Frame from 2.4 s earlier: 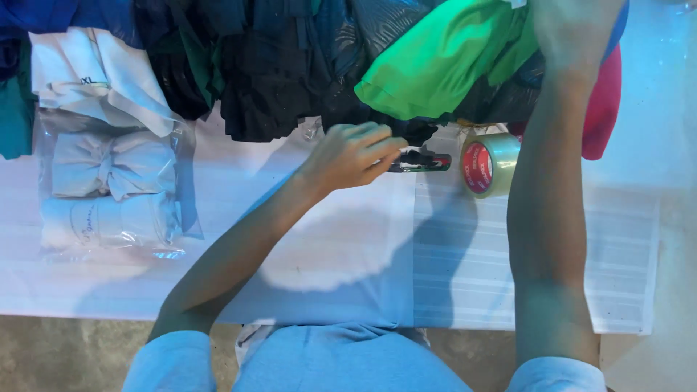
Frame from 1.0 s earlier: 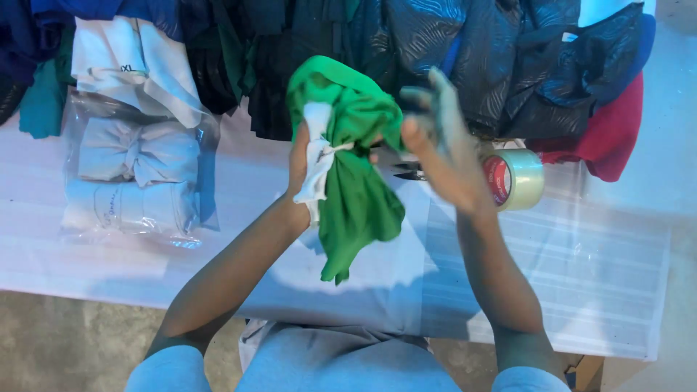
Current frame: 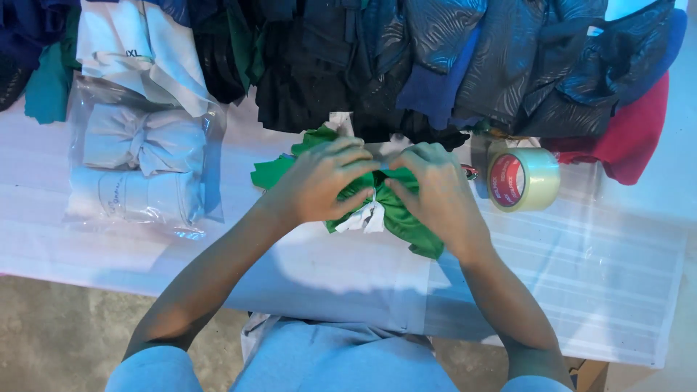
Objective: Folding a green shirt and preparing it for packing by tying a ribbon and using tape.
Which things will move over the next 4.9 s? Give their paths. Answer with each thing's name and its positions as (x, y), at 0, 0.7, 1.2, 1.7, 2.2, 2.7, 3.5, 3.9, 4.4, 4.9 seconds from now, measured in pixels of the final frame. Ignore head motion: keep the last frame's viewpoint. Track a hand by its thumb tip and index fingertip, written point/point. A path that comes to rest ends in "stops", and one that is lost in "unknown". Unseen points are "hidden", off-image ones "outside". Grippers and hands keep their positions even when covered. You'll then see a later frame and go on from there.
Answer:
green fabric bundle: (365, 196) (366, 190) (367, 192) (370, 193) (370, 192) (368, 190) (364, 189) (362, 187) (356, 184) (355, 184)
white fabric ribbon: (366, 213) (374, 200) (370, 195) (371, 199) (371, 194) (366, 200) (374, 191) (369, 189) (374, 191) (384, 179)
left hand: (372, 191)/(377, 171) (368, 202)/(360, 195) (364, 187)/(367, 192) (365, 188)/(365, 187) (361, 183)/(369, 187) (362, 185)/(366, 188) (356, 183)/(357, 187) (356, 180)/(358, 184) (371, 194)/(366, 195) (368, 204)/(369, 197)
right hand: (391, 183)/(389, 168) (389, 193)/(385, 183) (379, 170)/(378, 163) (394, 194)/(388, 187) (420, 184)/(413, 178) (382, 194)/(385, 190) (426, 177)/(426, 175) (387, 201)/(384, 191) (382, 192)/(384, 193) (386, 192)/(387, 193)

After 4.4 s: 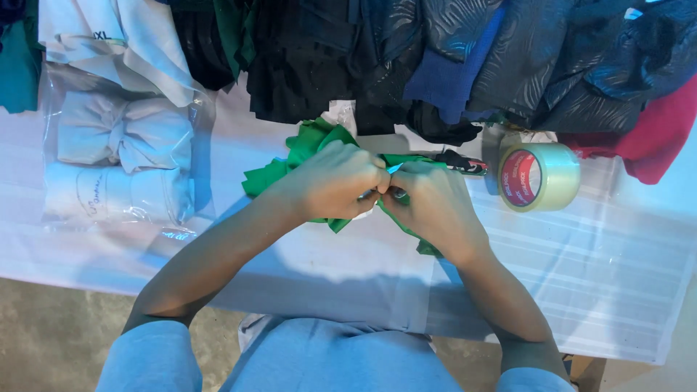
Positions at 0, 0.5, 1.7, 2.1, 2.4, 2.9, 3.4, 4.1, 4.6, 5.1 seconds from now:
green fabric bundle: (359, 183) (358, 181) (361, 188) (360, 186) (361, 187) (361, 188) (362, 189) (363, 193) (358, 207) (357, 208)
white fabric ribbon: (378, 191) (389, 177) (370, 192) (367, 193) (370, 190) (370, 188) (373, 189) (376, 196) (379, 189) (382, 187)
left hand: (375, 195)/(370, 196) (372, 202)/(372, 195) (362, 191)/(363, 185) (362, 190)/(369, 188) (363, 187)/(359, 188) (361, 191)/(363, 191) (364, 185)/(372, 186) (366, 194)/(378, 197) (371, 190)/(379, 189) (373, 185)/(382, 185)
right hand: (387, 192)/(389, 192) (391, 192)/(393, 192) (383, 188)/(381, 185) (375, 199)/(375, 199) (377, 194)/(377, 194) (379, 197)/(379, 200) (382, 193)/(383, 192) (386, 196)/(386, 195) (385, 182)/(386, 186) (390, 179)/(396, 190)

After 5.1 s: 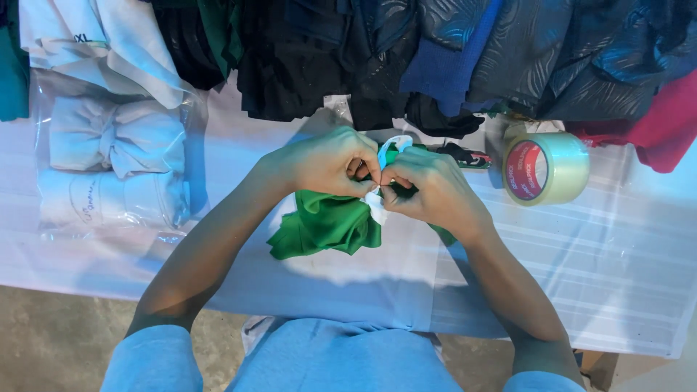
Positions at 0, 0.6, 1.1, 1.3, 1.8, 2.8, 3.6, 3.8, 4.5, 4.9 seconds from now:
green fabric bundle: (354, 207) (354, 210) (351, 207) (357, 203) (358, 193) (359, 191) (354, 193) (357, 191) (362, 189) (359, 185)
white fabric ribbon: (379, 185) (381, 186) (377, 186) (380, 183) (376, 172) (376, 174) (371, 168) (372, 167) (377, 169) (377, 163)
left hand: (370, 183)/(379, 183) (371, 185)/(373, 184) (368, 181)/(367, 180) (370, 177)/(373, 169) (364, 169)/(370, 162) (370, 173)/(363, 173) (358, 174)/(364, 151) (360, 175)/(360, 154) (362, 174)/(351, 168) (357, 163)/(361, 150)
right hand: (388, 177)/(394, 188) (386, 182)/(385, 187) (379, 181)/(383, 183) (383, 173)/(389, 176) (378, 163)/(377, 169) (379, 164)/(380, 164) (380, 158)/(375, 158) (368, 189)/(383, 175) (381, 206)/(397, 213) (389, 180)/(404, 190)

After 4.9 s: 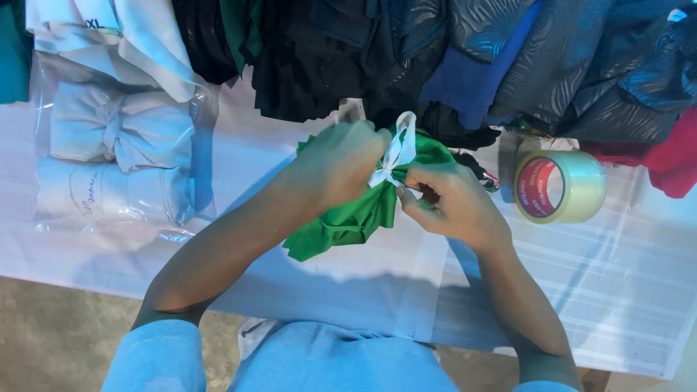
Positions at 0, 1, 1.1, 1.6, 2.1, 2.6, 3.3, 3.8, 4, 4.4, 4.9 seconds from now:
green fabric bundle: (370, 191) (368, 167) (368, 165) (371, 172) (373, 164) (373, 164) (378, 165) (379, 163) (380, 164) (384, 168) (385, 171)
white fabric ribbon: (390, 170) (379, 147) (377, 142) (399, 152) (352, 134) (356, 143) (387, 171) (364, 172) (365, 163) (382, 159) (383, 153)
left hand: (368, 168)/(373, 155) (296, 155)/(293, 155) (243, 127)/(243, 136) (372, 140)/(398, 122) (271, 102)/(277, 91) (304, 135)/(291, 58) (372, 169)/(382, 161) (352, 206)/(317, 197) (375, 187)/(311, 185) (385, 176)/(365, 134) (384, 144)/(385, 131)
right hand: (402, 189)/(417, 200) (397, 161)/(407, 107) (397, 164)/(420, 99) (387, 165)/(416, 103) (391, 162)/(405, 120) (395, 161)/(403, 112) (415, 178)/(401, 175) (381, 167)/(385, 161) (399, 156)/(402, 151) (403, 153)/(396, 144) (383, 166)/(385, 149)

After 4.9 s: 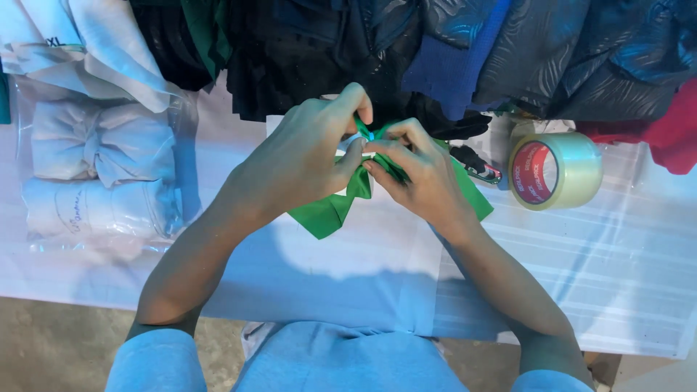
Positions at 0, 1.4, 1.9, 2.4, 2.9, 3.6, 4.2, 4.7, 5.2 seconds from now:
green fabric bundle: (368, 169) (362, 176) (364, 176) (362, 176) (360, 198) (366, 197) stops
white fabric ribbon: (365, 150) (357, 184) (358, 178) (358, 178) (334, 204) (347, 203) (345, 205) (349, 202) (340, 211)
left hand: (364, 141)/(363, 128) (356, 148)/(353, 155) (341, 166)/(352, 144) (350, 166)/(353, 135) (369, 196)/(342, 166) (356, 171)/(346, 175) (352, 165)/(353, 174) (355, 164)/(358, 170) (358, 169)/(363, 177)
right hand: (366, 164)/(368, 146) (375, 171)/(377, 160) (386, 163)/(379, 176) (375, 160)/(372, 167) (365, 166)/(377, 179) (385, 165)/(389, 178) (385, 179)/(385, 183) (385, 172)/(379, 180) (381, 171)/(385, 176)

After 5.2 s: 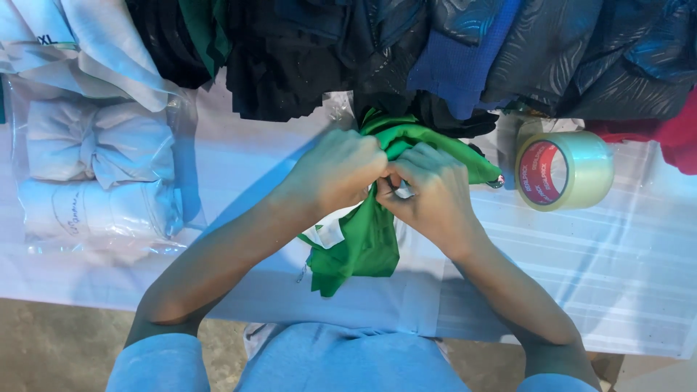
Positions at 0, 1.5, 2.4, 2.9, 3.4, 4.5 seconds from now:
green fabric bundle: (370, 201) (371, 195) (366, 195) (366, 195) (377, 196) (366, 181)
white fabric ribbon: (343, 212) (354, 174) (382, 165) (383, 170) (502, 180) (567, 59)
left hand: (361, 169)/(367, 177) (323, 158)/(319, 158) (283, 134)/(270, 139) (308, 145)/(289, 161) (413, 153)/(361, 79) (367, 153)/(382, 139)
right hand: (386, 172)/(389, 177) (406, 171)/(409, 170) (434, 169)/(443, 184) (453, 159)/(459, 182) (598, 202)/(548, 171) (549, 86)/(561, 80)

